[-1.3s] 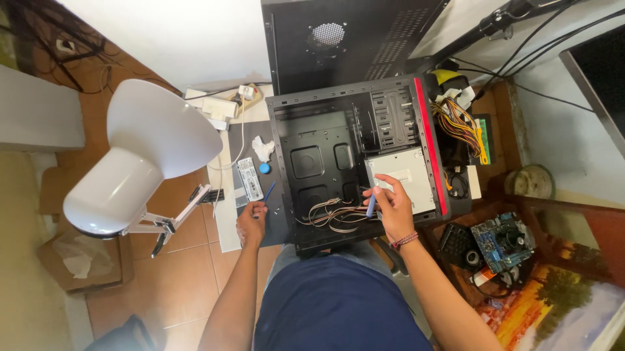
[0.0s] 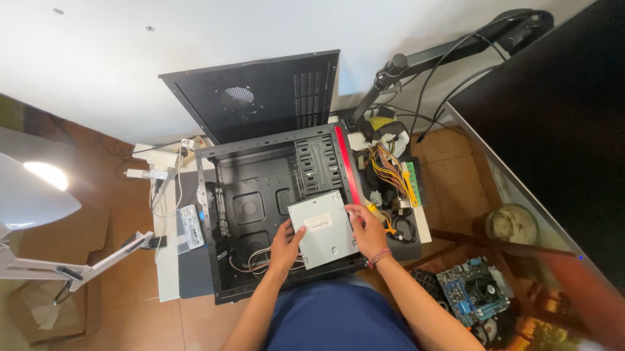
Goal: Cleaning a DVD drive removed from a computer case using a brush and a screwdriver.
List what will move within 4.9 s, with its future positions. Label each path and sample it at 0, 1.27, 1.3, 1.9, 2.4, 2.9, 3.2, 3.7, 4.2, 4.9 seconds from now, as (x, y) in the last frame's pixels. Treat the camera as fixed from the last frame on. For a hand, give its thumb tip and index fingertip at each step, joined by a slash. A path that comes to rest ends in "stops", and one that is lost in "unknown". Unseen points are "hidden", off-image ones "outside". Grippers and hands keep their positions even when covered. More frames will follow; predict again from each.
blue-handled screwdriver: hidden (351, 237) (349, 238) (372, 241) (367, 244) (367, 244) (361, 246) stops
left hand: (304, 228)/(293, 219) (296, 238)/(297, 229) (296, 239)/(298, 229) (301, 249)/(295, 231) stops
right hand: (351, 216)/(347, 209) (348, 240)/(350, 231) (346, 241)/(347, 233) (365, 240)/(369, 237) (361, 242)/(364, 239) (361, 243)/(364, 239) (354, 247)/(356, 243) (349, 247)/(357, 245) (348, 247)/(354, 245) (352, 250)/(356, 248)

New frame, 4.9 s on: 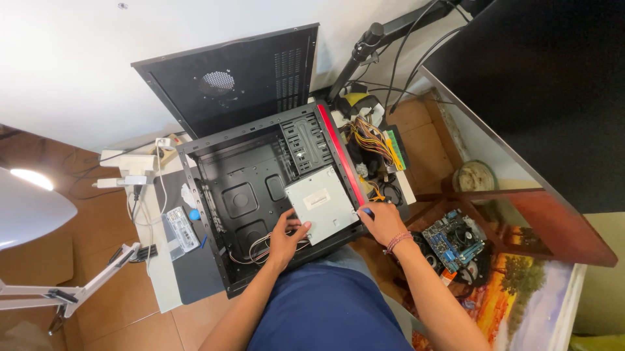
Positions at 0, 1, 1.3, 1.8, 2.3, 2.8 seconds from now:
right hand: (359, 213)/(361, 211) (358, 206)/(357, 201) (358, 207)/(362, 208) (358, 215)/(359, 211) (359, 219)/(359, 214) (364, 216)/(373, 222)

